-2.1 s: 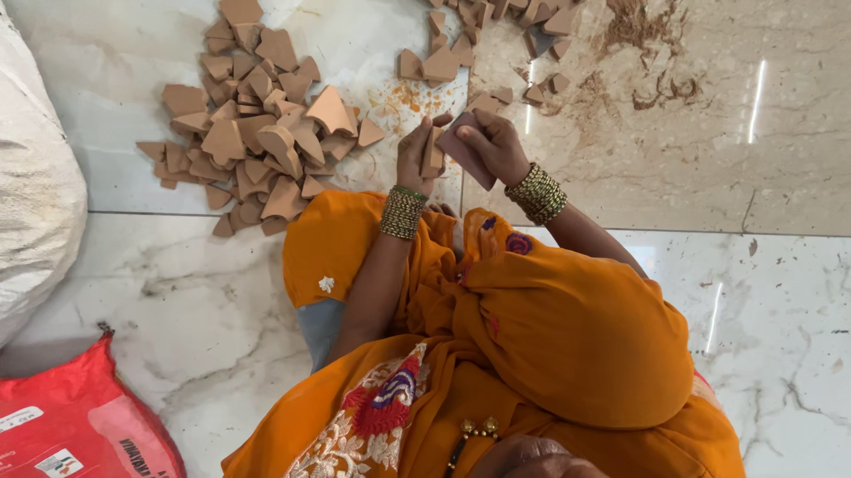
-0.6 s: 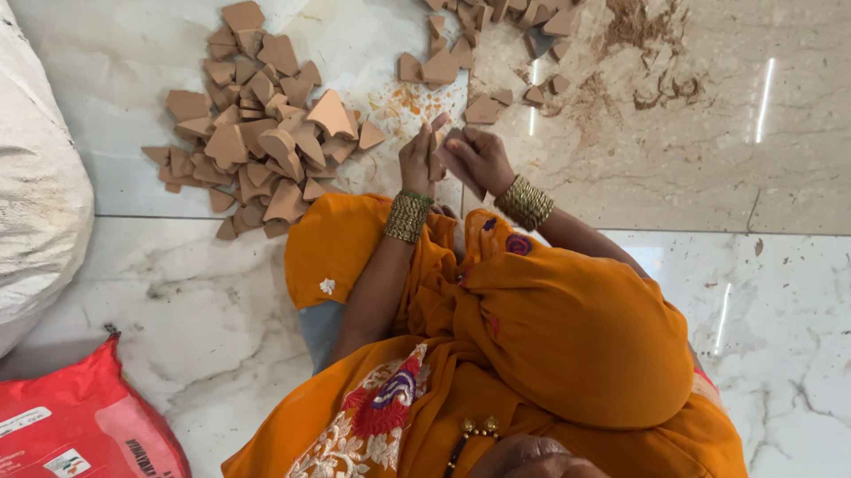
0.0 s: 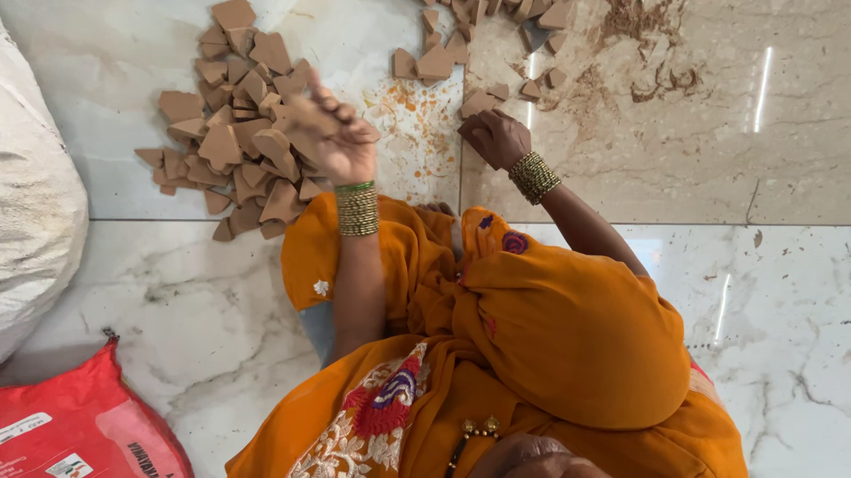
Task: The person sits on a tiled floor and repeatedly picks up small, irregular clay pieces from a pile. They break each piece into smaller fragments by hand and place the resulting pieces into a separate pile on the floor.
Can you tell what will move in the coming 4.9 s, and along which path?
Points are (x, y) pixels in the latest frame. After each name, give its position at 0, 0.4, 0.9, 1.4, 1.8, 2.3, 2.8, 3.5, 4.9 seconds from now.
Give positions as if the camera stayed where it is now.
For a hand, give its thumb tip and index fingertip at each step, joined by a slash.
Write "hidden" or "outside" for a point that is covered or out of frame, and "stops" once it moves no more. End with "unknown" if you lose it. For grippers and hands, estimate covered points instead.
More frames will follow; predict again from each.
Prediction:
dark brown sandpaper piece: (472, 131) (473, 131) (469, 125) (465, 133) (466, 125) (449, 148) (444, 139) (450, 148) (456, 139)
notched terracotta clay piece: (311, 117) (274, 148) (248, 123) stops
angular terracotta clay piece: (479, 104) (479, 104) (475, 96) (437, 143) (426, 144) (430, 142) (435, 145) (430, 144) (432, 151)
left hand: (296, 113)/(314, 72) (270, 143)/(275, 100) (343, 104)/(350, 80) (424, 112)/(438, 112) (414, 102)/(443, 102) (421, 107)/(437, 94) (416, 110)/(432, 95) (419, 110)/(432, 90) (423, 118)/(430, 134)
right hand: (476, 131)/(477, 122) (479, 129)/(479, 115) (471, 126)/(464, 112) (460, 120)/(466, 112) (462, 108)/(459, 110) (441, 136)/(451, 134) (440, 127)/(446, 128) (439, 131)/(447, 134) (455, 123)/(466, 122)

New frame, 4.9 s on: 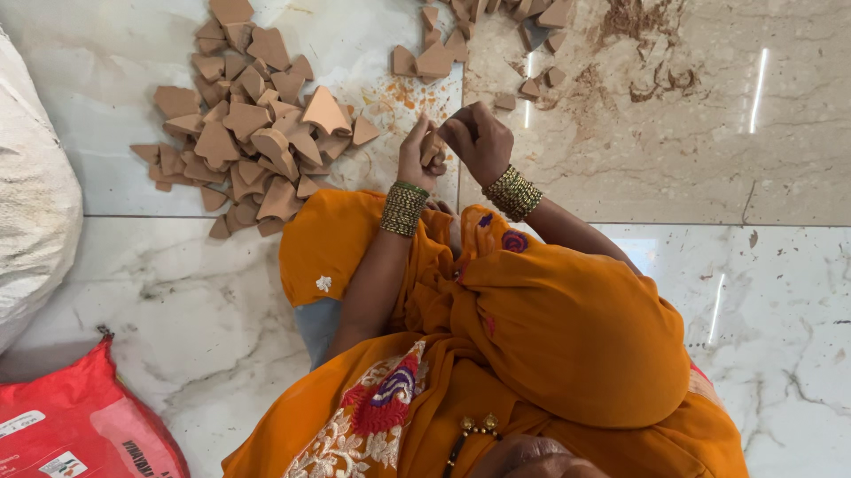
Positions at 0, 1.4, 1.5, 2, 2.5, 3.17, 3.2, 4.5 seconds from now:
angular terracotta clay piece: (431, 149) (438, 150) (437, 152) (442, 157) (452, 165) (448, 158) (443, 152) (434, 146)
left hand: (421, 116)/(429, 132) (429, 118)/(432, 137) (433, 121)/(436, 140) (440, 122)/(443, 140) (448, 126)/(460, 134) (441, 123)/(450, 132) (439, 122)/(447, 132) (423, 115)/(432, 142)
right hand: (453, 121)/(465, 120) (455, 149)/(451, 139) (452, 141)/(451, 136) (453, 129)/(461, 125) (455, 121)/(464, 118) (467, 106)/(474, 106) (471, 101)/(478, 103) (458, 132)/(461, 127)

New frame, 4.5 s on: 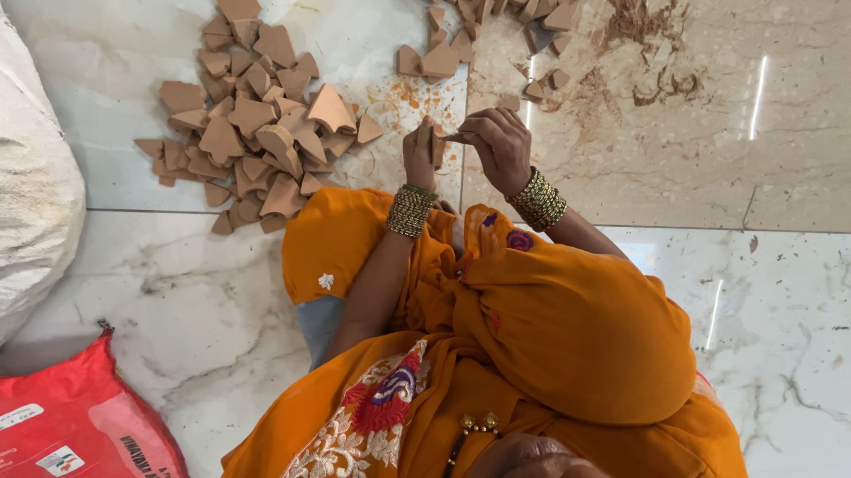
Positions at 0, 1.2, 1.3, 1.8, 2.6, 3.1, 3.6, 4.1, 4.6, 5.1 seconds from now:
dark brown sandpaper piece: (460, 139) (466, 154) (460, 161) (452, 145) (454, 153) (455, 146) (472, 148) (467, 141) (461, 142) (459, 148)
angular terracotta clay piece: (437, 146) (432, 130) (429, 131) (436, 142) (420, 145) (444, 157) stops
left hand: (426, 115)/(435, 143) (407, 120)/(422, 126) (411, 119)/(421, 124) (432, 124)/(433, 117) (404, 115)/(421, 113) (429, 118)/(449, 126) (430, 119)/(438, 102) (440, 124)/(443, 105) (445, 123)/(450, 115) (455, 128)/(461, 142)
right hand: (462, 132)/(465, 128) (468, 125)/(474, 136) (462, 136)/(469, 139) (454, 133)/(467, 131) (444, 150)/(463, 146) (452, 128)/(456, 128) (471, 113)/(481, 127) (472, 112)/(478, 128) (458, 126)/(471, 115) (456, 122)/(471, 128)

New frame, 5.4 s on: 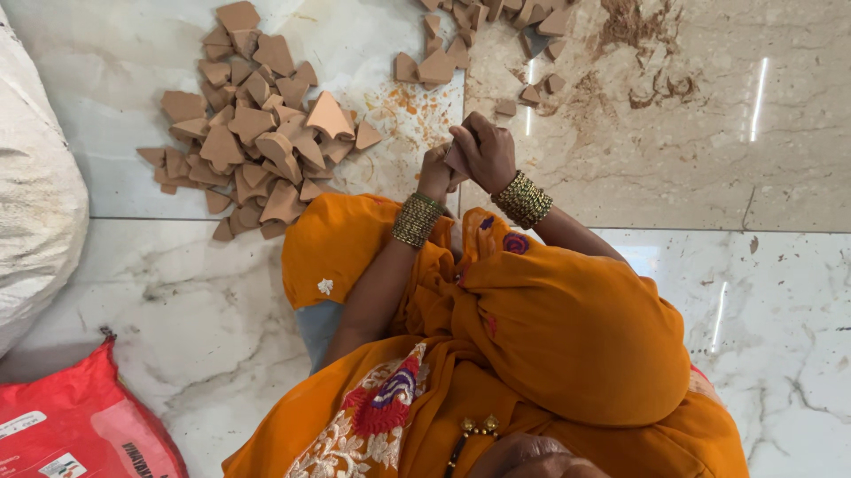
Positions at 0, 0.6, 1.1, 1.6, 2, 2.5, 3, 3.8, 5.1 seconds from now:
dark brown sandpaper piece: (457, 155) (471, 146) (513, 137) (453, 112) (437, 147) (472, 151) (451, 155) (448, 131) (449, 144)
angular terracotta clay piece: (449, 166) (445, 162) (304, 110) (272, 47) stops
pointed terracotta clay piece: (436, 68) (436, 68) (436, 68) (428, 69) (428, 118) (423, 134) (423, 139) (435, 148) (437, 155)
left hand: (456, 148)/(467, 154) (440, 129)/(450, 141) (292, 123)/(304, 99) (364, 122)/(376, 103) (419, 118)/(426, 113) (408, 111)/(425, 126) (413, 112)/(420, 142) (419, 118)/(433, 145) (425, 120)/(441, 142)
right hand: (453, 127)/(467, 134) (472, 115)/(482, 129) (512, 105)/(528, 72) (429, 97)/(426, 34) (422, 136)/(444, 108) (463, 129)/(457, 130) (441, 139)/(440, 146) (449, 113)/(453, 114) (451, 125)/(455, 134)

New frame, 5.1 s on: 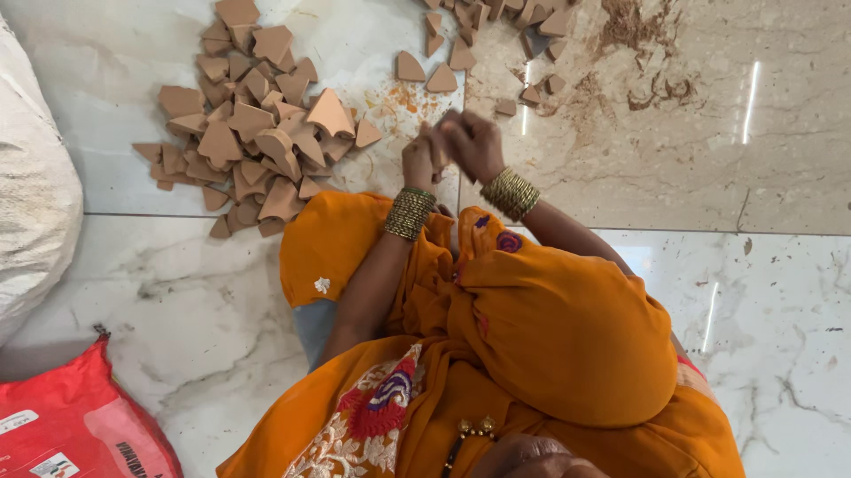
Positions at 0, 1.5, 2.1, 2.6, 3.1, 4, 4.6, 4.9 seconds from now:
dark brown sandpaper piece: (448, 143) (469, 147) (458, 147) (449, 132) (446, 132) (448, 133) (436, 137) (434, 138)
left hand: (424, 119)/(440, 141) (406, 110)/(427, 123) (418, 120)/(414, 109) (426, 122)/(433, 127) (422, 129)/(417, 122) (414, 122)/(423, 125) (419, 126)/(426, 124) (433, 125)/(441, 125)
right hand: (450, 124)/(453, 133) (464, 130)/(477, 135) (455, 130)/(460, 135) (447, 125)/(459, 127) (446, 123)/(461, 126) (448, 130)/(461, 123) (435, 144)/(446, 134) (437, 145)/(448, 139)

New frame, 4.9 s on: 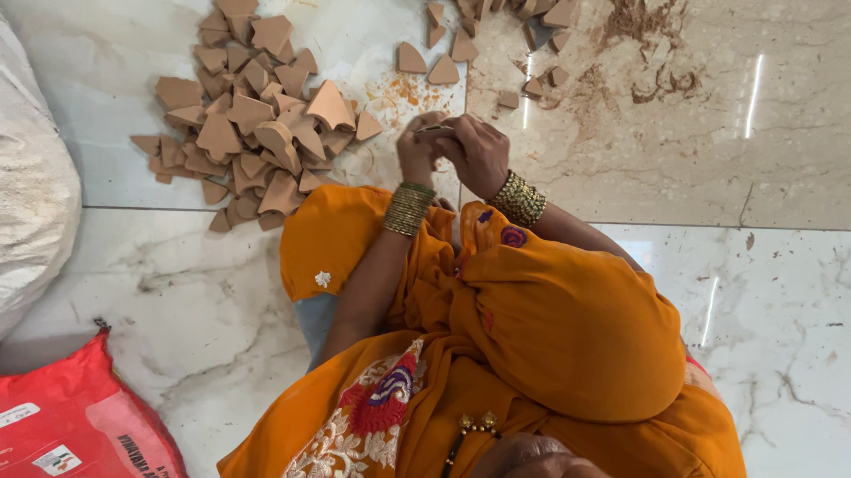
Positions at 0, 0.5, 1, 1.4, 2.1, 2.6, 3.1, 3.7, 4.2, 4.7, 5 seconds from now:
dark brown sandpaper piece: (435, 131) (453, 126) (460, 128) (462, 130) (470, 118) (452, 132) (462, 126) (478, 152) (474, 153) stops
pointed terracotta clay piece: (433, 150) (435, 144) (435, 138) (436, 138) (442, 142) (458, 169) (460, 166) (311, 120) (344, 108) (376, 120) hidden
left hand: (434, 117)/(443, 118) (426, 115)/(430, 144) (422, 116)/(435, 134) (420, 112)/(438, 129) (425, 114)/(449, 130) (452, 125)/(463, 130) (460, 126)/(466, 143) (312, 125)/(332, 92) (334, 127)/(353, 101) (419, 57)/(383, 21) (412, 75)/(399, 32)
right hand: (438, 138)/(449, 132) (454, 117)/(471, 118) (459, 119)/(476, 113) (466, 115)/(477, 121) (473, 106)/(488, 105) (454, 122)/(471, 121) (462, 109)/(476, 117) (476, 140)/(491, 138) (472, 142)/(488, 138) stops

